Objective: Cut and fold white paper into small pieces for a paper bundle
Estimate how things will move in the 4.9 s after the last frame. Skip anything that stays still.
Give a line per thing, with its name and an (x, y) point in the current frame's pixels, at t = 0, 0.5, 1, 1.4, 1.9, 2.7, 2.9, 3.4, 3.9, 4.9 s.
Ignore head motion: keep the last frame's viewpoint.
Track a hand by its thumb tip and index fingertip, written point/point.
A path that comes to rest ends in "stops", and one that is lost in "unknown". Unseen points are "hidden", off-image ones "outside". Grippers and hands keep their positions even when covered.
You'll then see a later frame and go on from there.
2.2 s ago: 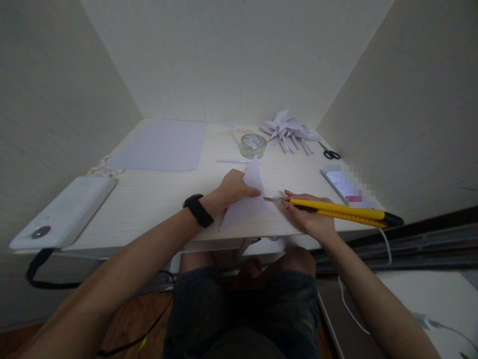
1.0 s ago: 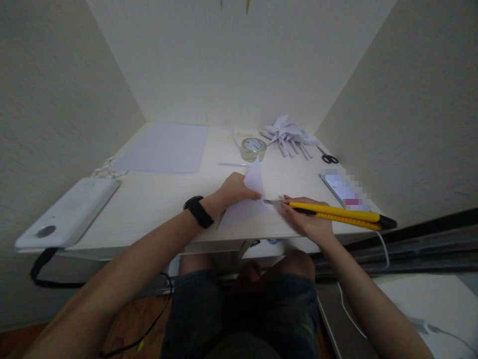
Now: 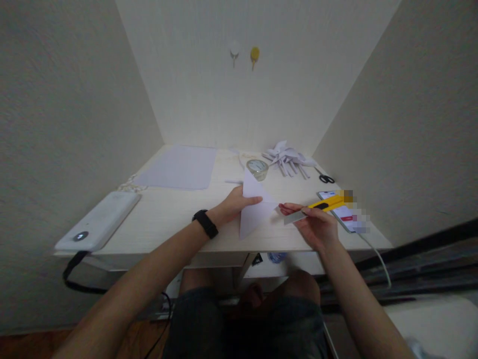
white paper square: (255, 204) (254, 203) (262, 197) (265, 194) (259, 196) (254, 190) stops
yellow utility knife: (321, 206) (302, 201) (304, 204) (309, 205) (313, 204) (329, 207) (329, 216) (311, 213) (310, 214) (308, 216)
left hand: (265, 201)/(262, 194) (264, 203)/(256, 182) (263, 218)/(265, 196) (261, 204)/(266, 194) (253, 194)/(257, 189) (252, 190)/(251, 183) stops
right hand: (306, 207)/(295, 206) (282, 206)/(276, 203) (288, 203)/(289, 200) (291, 202)/(290, 201) (287, 206)/(285, 206) (302, 200)/(294, 197) (282, 196)/(278, 194) (271, 194)/(269, 197) (271, 195)/(270, 197) (268, 200)/(264, 201)

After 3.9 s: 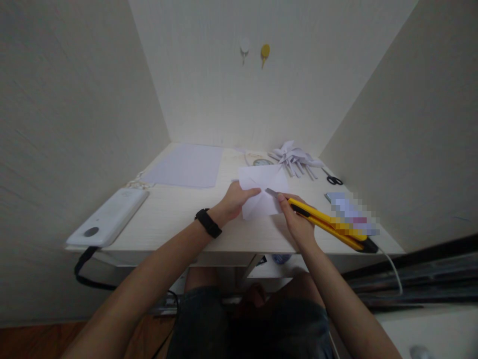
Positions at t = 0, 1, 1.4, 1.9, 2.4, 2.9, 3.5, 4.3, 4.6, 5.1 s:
white paper square: (263, 190) (264, 192) (264, 193) (263, 193) (266, 193) (255, 201) (257, 203) (257, 203) (255, 202) (254, 206)
yellow utility knife: (321, 216) (319, 218) (324, 216) (318, 226) (328, 223) (348, 211) (326, 223) (312, 209) (307, 202) (302, 198)
left hand: (263, 190)/(262, 182) (263, 192)/(262, 182) (263, 193)/(263, 183) (263, 194)/(264, 184) (266, 192)/(267, 185) (245, 195)/(250, 189) (271, 228)/(260, 238) (247, 179)/(245, 183) (243, 180)/(240, 180) (240, 190)/(240, 185)
right hand: (280, 195)/(278, 198) (277, 201)/(272, 201) (280, 201)/(275, 202) (277, 210)/(270, 206) (284, 203)/(281, 202) (309, 200)/(311, 200) (303, 221)/(289, 204) (312, 220)/(312, 212) (303, 206)/(307, 209) (301, 201)/(305, 204)

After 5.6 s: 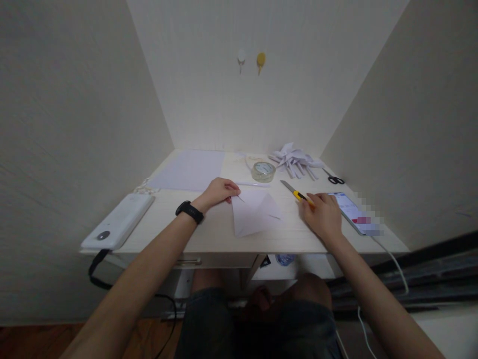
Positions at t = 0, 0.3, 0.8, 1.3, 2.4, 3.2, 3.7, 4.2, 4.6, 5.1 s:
white paper square: (255, 210) (255, 211) (264, 214) (266, 218) (265, 221) (267, 222) (269, 221) stops
left hand: (242, 194)/(239, 193) (241, 193)/(240, 192) (244, 213)/(253, 194) (245, 219)/(254, 197) (254, 208)/(251, 193) (263, 207)/(256, 205) (259, 209)/(260, 211) (260, 214)/(260, 198) (255, 206)/(257, 202) (254, 205)/(255, 202)
right hand: (304, 201)/(306, 196) (274, 214)/(276, 202) (283, 208)/(282, 201) (286, 209)/(293, 207) (285, 211)/(283, 207) (285, 215)/(277, 214) (283, 216)/(276, 216) (285, 211)/(282, 205) (289, 211)/(291, 201) (293, 225)/(290, 223)

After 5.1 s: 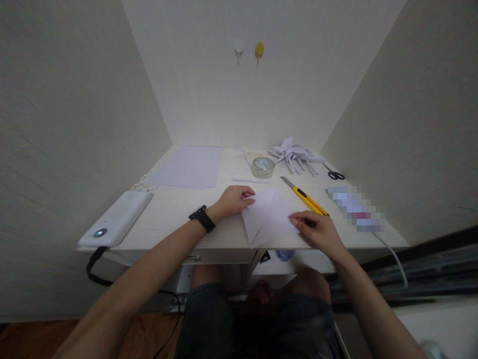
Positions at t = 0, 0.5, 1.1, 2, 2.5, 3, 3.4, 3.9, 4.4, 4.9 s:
white paper square: (269, 215) (266, 217) (264, 216) (264, 219) (264, 218) (267, 218) (263, 219) (255, 217) stops
left hand: (253, 201)/(254, 199) (252, 205)/(255, 200) (250, 199)/(250, 188) (259, 206)/(266, 192) (257, 208)/(269, 197) (254, 203)/(264, 208) (252, 212)/(263, 212) (260, 210)/(264, 191) (236, 203)/(249, 195) (236, 209)/(233, 192)
right hand: (292, 221)/(289, 219) (285, 220)/(287, 222) (281, 218)/(280, 220) (280, 218)/(279, 219) (281, 218)/(279, 219) (280, 220)/(279, 221) (278, 220)/(277, 220) (265, 216)/(264, 215) (265, 214)/(264, 213) (264, 218)/(261, 218)

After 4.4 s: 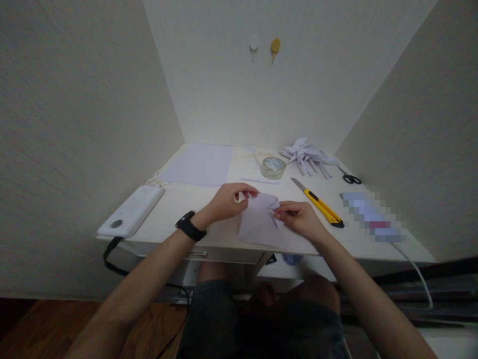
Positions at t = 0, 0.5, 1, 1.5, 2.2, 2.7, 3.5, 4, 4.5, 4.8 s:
white paper square: (261, 217) (261, 219) (260, 220) (261, 222) (260, 228) (262, 227) (262, 227) (264, 228) (270, 210) (267, 208)
left hand: (245, 202)/(259, 195) (244, 209)/(242, 191) (242, 205)/(242, 203) (242, 210)/(242, 212) (248, 221)/(256, 222) (257, 218)/(254, 217) (256, 215)/(253, 219) (256, 215)/(258, 215) (268, 220)/(268, 209) (267, 216)/(263, 201)
right hand: (274, 216)/(272, 214) (272, 219)/(270, 219) (272, 220)/(269, 220) (273, 218)/(270, 218) (274, 225)/(267, 230) (272, 228)/(265, 233) (271, 220)/(268, 221) (272, 219)/(269, 221) (275, 211)/(275, 213) (271, 219)/(272, 219)

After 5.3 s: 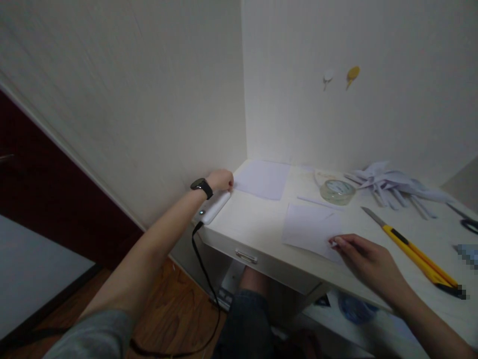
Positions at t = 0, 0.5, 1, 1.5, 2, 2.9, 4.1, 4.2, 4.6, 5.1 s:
white paper square: (315, 228) (314, 229) (314, 230) (314, 228) (314, 229) (343, 217) (344, 219) stops
left hand: (228, 188)/(230, 186) (226, 185)/(228, 185) (227, 188)/(228, 188) (227, 185)/(233, 182) (232, 178)/(230, 180) (349, 220)/(336, 230) (344, 228)/(343, 231) (343, 225)/(343, 229) (344, 226)/(344, 230) (345, 230)/(345, 233)
right hand: (336, 240)/(331, 242) (334, 242)/(331, 244) (334, 243)/(331, 244) (336, 241)/(332, 243) (337, 237)/(333, 240) (345, 230)/(344, 223) (366, 227)/(360, 225) (366, 235)/(358, 231) (358, 239)/(352, 235) (358, 243)/(351, 242)

